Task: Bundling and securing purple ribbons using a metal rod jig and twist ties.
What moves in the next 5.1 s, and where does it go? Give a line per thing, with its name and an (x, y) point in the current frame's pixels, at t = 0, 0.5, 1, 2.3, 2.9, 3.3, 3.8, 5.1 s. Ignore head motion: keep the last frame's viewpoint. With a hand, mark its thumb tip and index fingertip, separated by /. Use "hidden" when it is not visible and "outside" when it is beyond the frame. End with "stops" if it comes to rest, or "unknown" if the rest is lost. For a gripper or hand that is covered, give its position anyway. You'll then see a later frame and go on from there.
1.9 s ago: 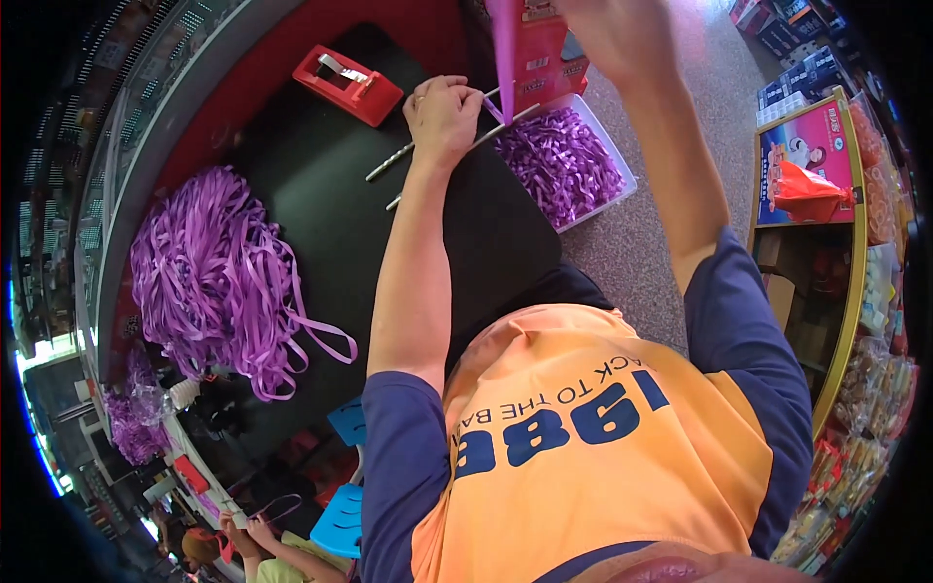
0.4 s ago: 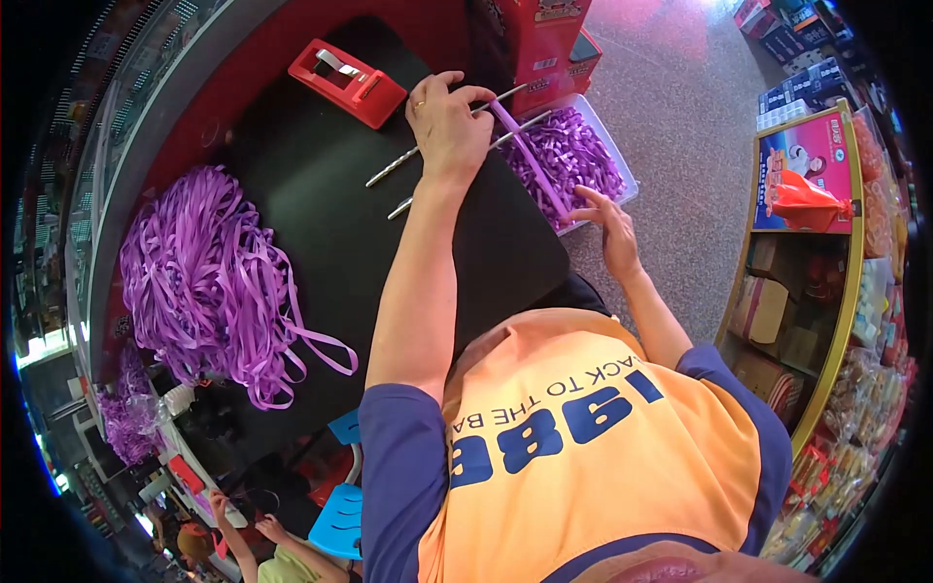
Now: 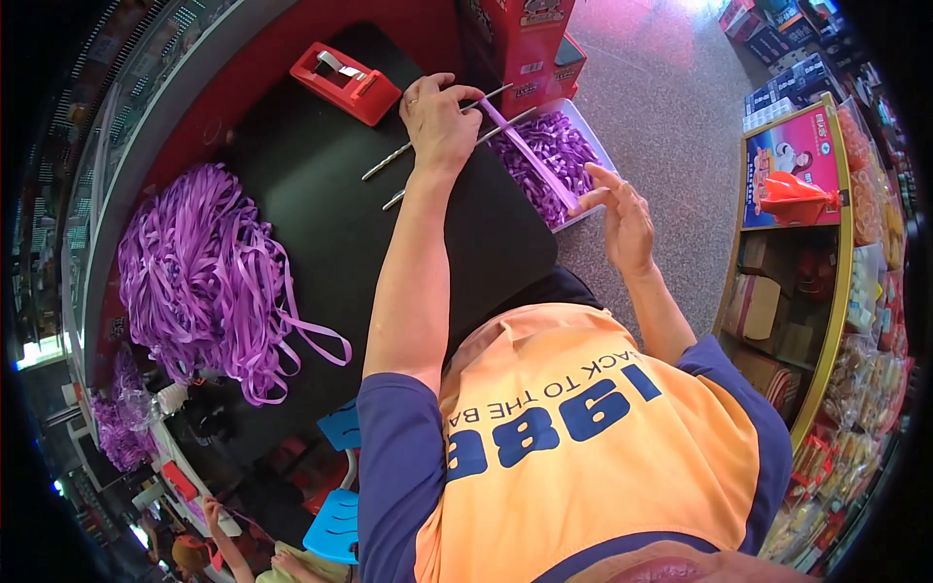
purple ribbon: (528, 153) (519, 143) (526, 153) (476, 91) (494, 119) (494, 115) (491, 110) hidden
left hand: (470, 112)/(479, 96) (471, 112)/(478, 97) (470, 111)/(477, 98) (470, 113)/(471, 102) (470, 113)/(475, 98) (467, 110)/(474, 94) (499, 123)/(527, 126) unknown
right hand: (630, 184)/(586, 167) (598, 151)/(544, 133) (601, 202)/(570, 182) (483, 11)/(449, 23) (529, 120)/(505, 115) (546, 106)/(524, 116) (531, 88)/(516, 104) (360, 61)/(375, 62)

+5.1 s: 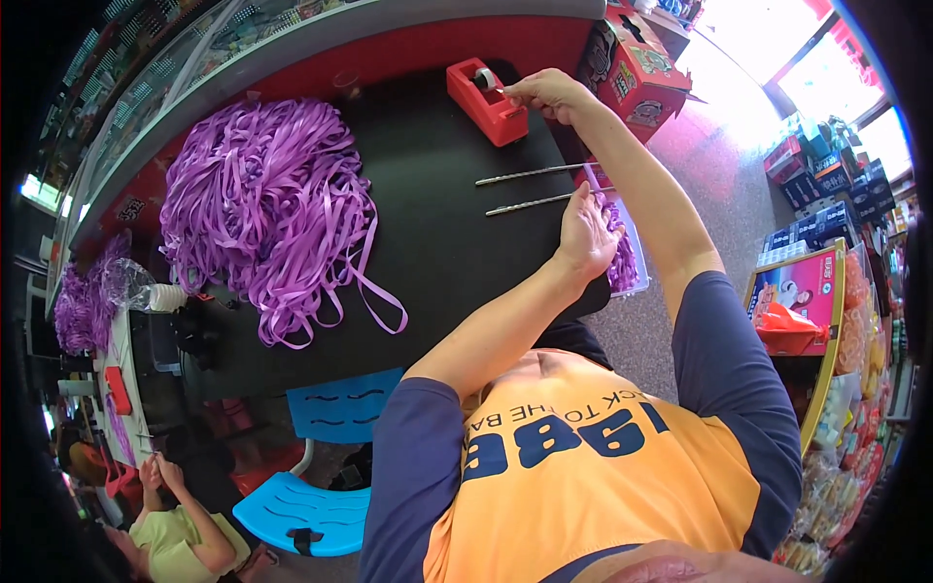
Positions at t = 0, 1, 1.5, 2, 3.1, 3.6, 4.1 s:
right hand: (503, 92)/(512, 99) (518, 119)/(521, 127) (562, 132)/(562, 146) (618, 204)/(617, 202) (623, 209)/(618, 206) (588, 172)/(588, 177) (584, 181)/(593, 181)

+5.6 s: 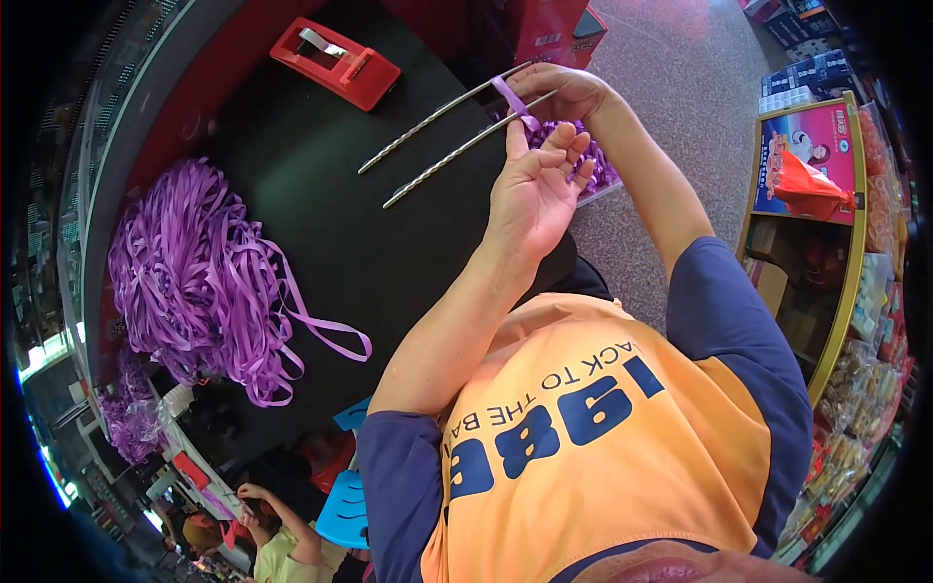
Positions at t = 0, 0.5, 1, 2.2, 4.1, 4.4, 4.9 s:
purple ribbon: (512, 98) (511, 95) (510, 95) (517, 100) (503, 89) (508, 101) (539, 88)
left hand: (563, 154)/(535, 102) (569, 153)/(518, 97) (567, 161)/(525, 94) (548, 148)/(530, 100) (547, 147)/(541, 108) (548, 156)/(537, 120) (483, 276)/(491, 235)
right hand: (512, 85)/(506, 94) (520, 73)/(521, 84) (532, 56)/(530, 81) (497, 96)/(485, 104) (513, 90)/(517, 84) (510, 52)/(519, 36) (512, 67)/(513, 72)

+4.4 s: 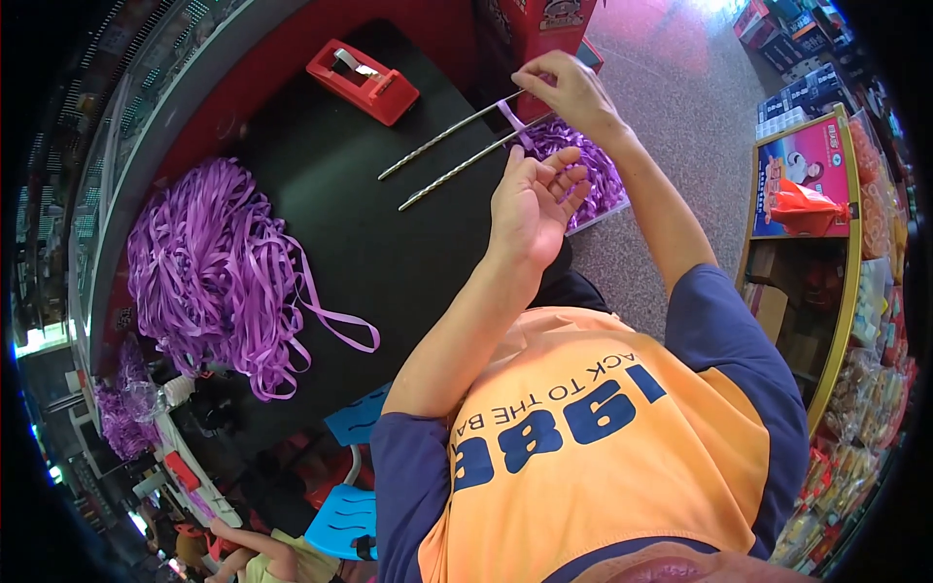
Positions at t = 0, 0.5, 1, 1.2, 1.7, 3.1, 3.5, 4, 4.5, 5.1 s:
purple ribbon: (515, 122) (542, 113) hidden hidden hidden hidden hidden hidden hidden hidden
purple ribbon: (343, 324) (343, 324) (343, 324) (343, 324) (342, 317) (606, 221) (629, 176) (580, 107) (530, 101) (506, 131)
left hand: (548, 167)/(540, 139) (488, 275)/(497, 237) (490, 284)/(503, 253) (497, 286)/(497, 260) (361, 363)/(362, 348) (612, 182)/(622, 141) (629, 152)/(651, 123) (516, 93)/(514, 77) (485, 94)/(486, 81) (498, 104)/(495, 102)
right hand: (516, 79)/(524, 66) (518, 94)/(520, 98) (592, 95)/(593, 87) (588, 71)/(575, 60) (280, 227)/(300, 207) (654, 192)/(659, 154) (642, 164)/(635, 157) (588, 101)/(584, 103) (532, 102)/(532, 102) (506, 112)/(502, 113)

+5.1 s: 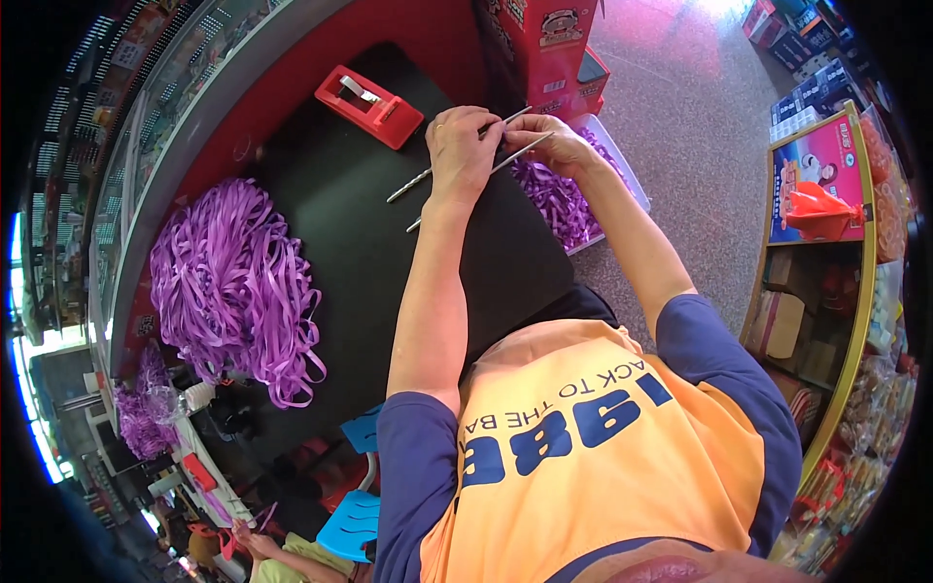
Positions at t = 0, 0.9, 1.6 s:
purple ribbon: (510, 150) (523, 164) (529, 159)
right hand: (508, 132)/(505, 133) (546, 195)/(542, 189) (551, 188)/(550, 186)

